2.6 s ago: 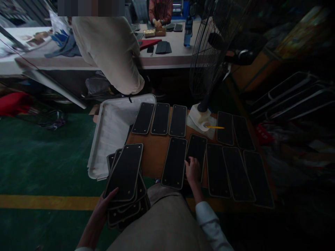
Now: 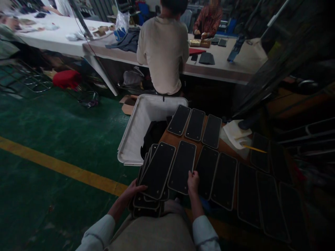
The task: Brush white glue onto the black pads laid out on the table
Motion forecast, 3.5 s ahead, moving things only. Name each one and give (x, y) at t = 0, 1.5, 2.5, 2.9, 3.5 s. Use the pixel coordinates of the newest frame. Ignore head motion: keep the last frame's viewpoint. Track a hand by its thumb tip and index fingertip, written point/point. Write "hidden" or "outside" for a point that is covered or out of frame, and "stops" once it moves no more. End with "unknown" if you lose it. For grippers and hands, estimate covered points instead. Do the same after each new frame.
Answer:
stack of black pads: (152, 185) (143, 179) (120, 175) (121, 172) (161, 180)
black pad with tan edging: (158, 170) (157, 168) (164, 158) stops
black pad with tan edging: hidden hidden (123, 167) (123, 165) (162, 181)
left hand: (148, 186)/(148, 178) (140, 169)/(144, 172) (117, 167)/(119, 167) (117, 164)/(119, 163) (160, 171)/(163, 167)
right hand: (189, 170)/(190, 172) (162, 165)/(163, 167) (169, 155)/(169, 161) (167, 157)/(172, 155) (184, 156)/(185, 149)

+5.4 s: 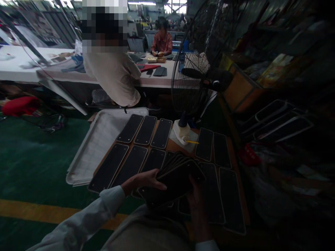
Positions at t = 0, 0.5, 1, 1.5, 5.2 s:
stack of black pads: (172, 183) (158, 192) (140, 189) (138, 192) hidden
black pad with tan edging: (173, 184) (159, 188) (137, 186) (135, 189) hidden
left hand: (166, 186)/(167, 179) (159, 191)/(161, 184) (137, 185)/(137, 184) (133, 186)/(132, 183) unknown
right hand: (187, 180)/(182, 179) (186, 162)/(185, 158) unknown

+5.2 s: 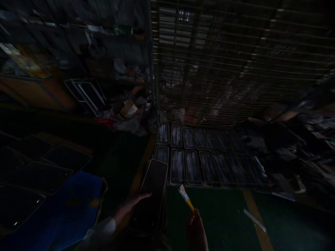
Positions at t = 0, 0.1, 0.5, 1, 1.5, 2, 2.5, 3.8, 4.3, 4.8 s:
stack of black pads: (151, 199) (157, 193) (180, 166) (185, 167) stops
yellow-handled glue brush: hidden hidden (204, 174) (205, 158) (199, 146) (196, 148) (190, 164) (187, 154) (187, 148) (183, 160)
black pad with tan edging: (150, 195) (156, 189) (181, 162) (185, 163) stops
left hand: (152, 192)/(152, 192) (157, 185)/(157, 185) (182, 157)/(181, 156) (186, 158)/(183, 158) (179, 166)/(176, 166) (177, 166)/(176, 168) (178, 165)/(176, 168) (176, 165)/(175, 168) stops

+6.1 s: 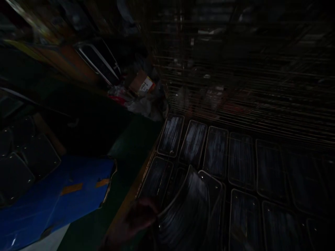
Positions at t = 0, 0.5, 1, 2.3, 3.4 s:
yellow-handled glue brush: hidden hidden (227, 238) (219, 205) outside
black pad with tan edging: (184, 213) (171, 137) stops
left hand: (154, 219)/(156, 217) (156, 148)/(155, 146) (158, 155)/(155, 155) (173, 240)/(167, 241) (171, 236)/(167, 243)

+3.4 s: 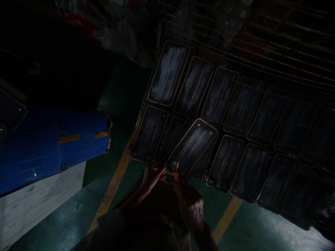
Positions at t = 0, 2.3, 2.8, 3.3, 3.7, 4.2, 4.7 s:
yellow-handled glue brush: (176, 178) hidden (222, 143) (187, 193) (212, 145) (179, 193) (197, 148)
black pad with tan edging: (192, 149) (196, 87) stops
left hand: (166, 166)/(164, 170) (183, 111)/(180, 109) (171, 172)/(166, 173) (172, 169)/(168, 173) (171, 170)/(167, 173) stops

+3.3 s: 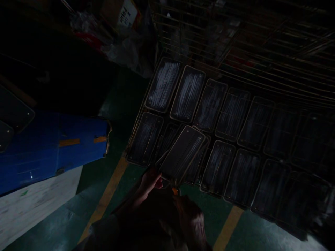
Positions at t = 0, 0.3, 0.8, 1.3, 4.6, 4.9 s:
yellow-handled glue brush: (176, 193) (199, 147) (169, 193) (186, 151) (248, 192) (222, 171)
left hand: (164, 171)/(160, 176) (163, 172)/(159, 175) (162, 172)/(159, 176) (161, 172)/(158, 176) (198, 136)/(195, 133) (174, 158)/(174, 156)
right hand: (184, 201)/(177, 194) (201, 159)/(196, 152) (176, 202)/(168, 195) (188, 163)/(182, 156) (260, 206)/(254, 197) (228, 185)/(223, 176)

